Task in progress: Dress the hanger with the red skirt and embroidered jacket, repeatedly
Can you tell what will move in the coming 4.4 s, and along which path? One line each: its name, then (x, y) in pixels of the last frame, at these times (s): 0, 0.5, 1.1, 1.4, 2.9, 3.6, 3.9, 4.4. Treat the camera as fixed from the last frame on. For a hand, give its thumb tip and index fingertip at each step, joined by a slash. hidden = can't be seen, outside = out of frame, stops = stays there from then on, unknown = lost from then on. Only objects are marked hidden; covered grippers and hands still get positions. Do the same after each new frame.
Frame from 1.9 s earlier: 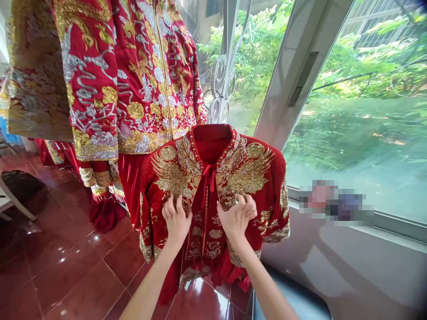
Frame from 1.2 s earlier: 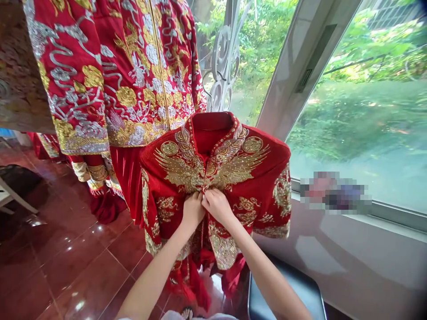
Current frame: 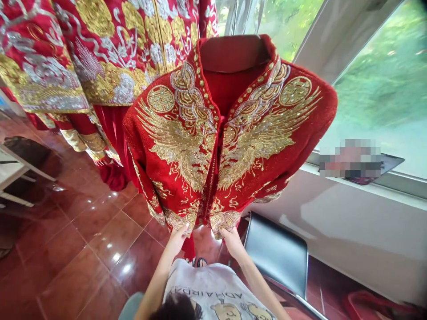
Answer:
red jacket with gold phoenix embroidery: (217, 147) (219, 140) (220, 137) (219, 135) (220, 135) (218, 136) (219, 138) (217, 141)
left hand: (189, 224)/(187, 219) (194, 225)/(190, 222) (201, 220)/(195, 210) (202, 220)/(195, 209) (201, 222)/(201, 222) (203, 221)/(199, 222) (203, 222)/(196, 220) unknown
right hand: (218, 228)/(218, 223) (209, 223)/(212, 219) (209, 224)/(211, 217) (210, 223)/(210, 223) (203, 231)/(203, 234) (203, 223)/(203, 228) (200, 219)/(202, 222) (204, 221)/(204, 225)

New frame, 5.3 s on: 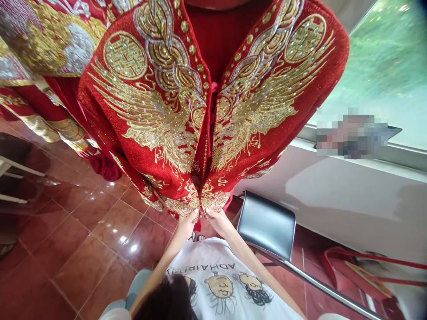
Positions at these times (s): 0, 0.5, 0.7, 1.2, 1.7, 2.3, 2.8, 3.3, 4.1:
red jacket with gold phoenix embroidery: (210, 116) (210, 114) (209, 113) (203, 115) (204, 115) (198, 141) (204, 139) (205, 146) (210, 140)
left hand: (198, 210)/(194, 203) (199, 210)/(195, 206) (199, 208)/(194, 204) (200, 206)/(194, 206) (197, 203)/(194, 203) (190, 190)/(187, 190) (64, 66)/(97, 61) (119, 75)/(108, 63) (201, 97)/(151, 43)
right hand: (206, 210)/(206, 206) (205, 209)/(205, 210) (201, 212)/(203, 220) (200, 207)/(202, 211) (200, 197)/(201, 202) (208, 80)/(215, 77) (331, 39)/(298, 47) (361, 30)/(310, 56) (200, 164)/(200, 177)

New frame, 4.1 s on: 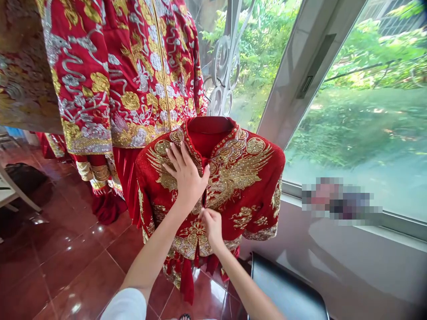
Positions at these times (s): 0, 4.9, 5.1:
red jacket with gold phoenix embroidery: (210, 191) (289, 316) (289, 316)
red pleated skirt: (193, 274) (200, 200) (203, 199)
left hand: (205, 166)/(183, 144) (194, 175)/(198, 172) (192, 180)/(195, 179)

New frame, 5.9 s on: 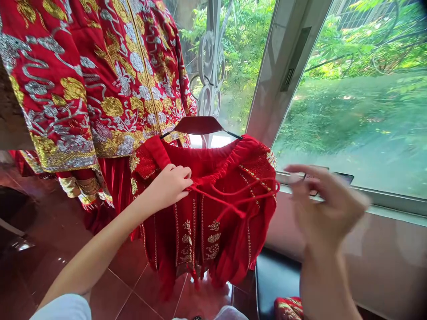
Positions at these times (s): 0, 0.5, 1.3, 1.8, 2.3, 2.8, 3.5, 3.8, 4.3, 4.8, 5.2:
red pleated skirt: (204, 206) (204, 210) (199, 209) (201, 208) (205, 211) (204, 209) (200, 206) (195, 210) (193, 210) (197, 206) (203, 205)
left hand: (187, 189)/(188, 187) (199, 194)/(193, 198) (196, 189)/(190, 196) (200, 186)/(196, 193) (192, 183)/(191, 189) (188, 191)/(186, 196) (208, 187)/(199, 189) (211, 182)/(205, 191) (214, 183)/(205, 195) (206, 185)/(203, 191) (192, 198)/(187, 192)

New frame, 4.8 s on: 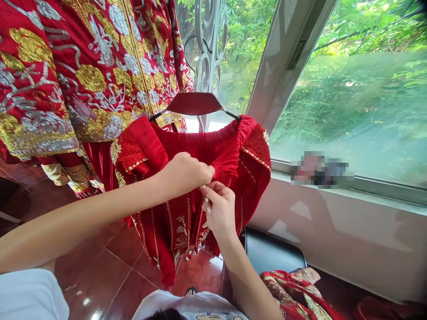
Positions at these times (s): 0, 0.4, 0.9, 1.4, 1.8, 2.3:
left hand: (202, 171)/(198, 178) (187, 185)/(182, 179) (219, 178)/(205, 167) (208, 158)/(194, 158) (151, 140)/(132, 122) (102, 132)/(103, 138)
right hand: (203, 184)/(206, 191) (201, 184)/(199, 189) (194, 189)/(188, 187) (196, 212)/(195, 223) (232, 136)/(258, 114) (272, 122)/(252, 122)

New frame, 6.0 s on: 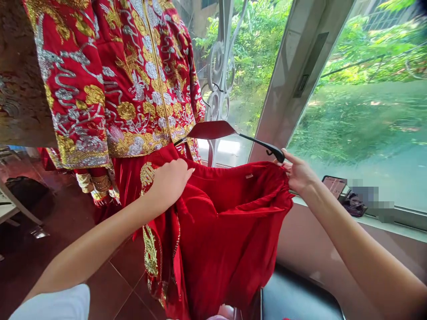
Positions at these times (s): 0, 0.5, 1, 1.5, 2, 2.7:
red pleated skirt: (217, 231) (222, 213) (225, 207) (233, 205) (212, 213) (215, 206)
left hand: (192, 166)/(186, 167) (269, 133)/(255, 138) (270, 132)/(256, 139) (269, 133)/(255, 138) (245, 136)/(251, 139) (254, 134)/(255, 138)
right hand: (279, 152)/(277, 159) (295, 146)/(287, 157) (292, 129)/(285, 128) (308, 119)/(313, 128) (264, 153)/(267, 163) (281, 150)/(273, 153)

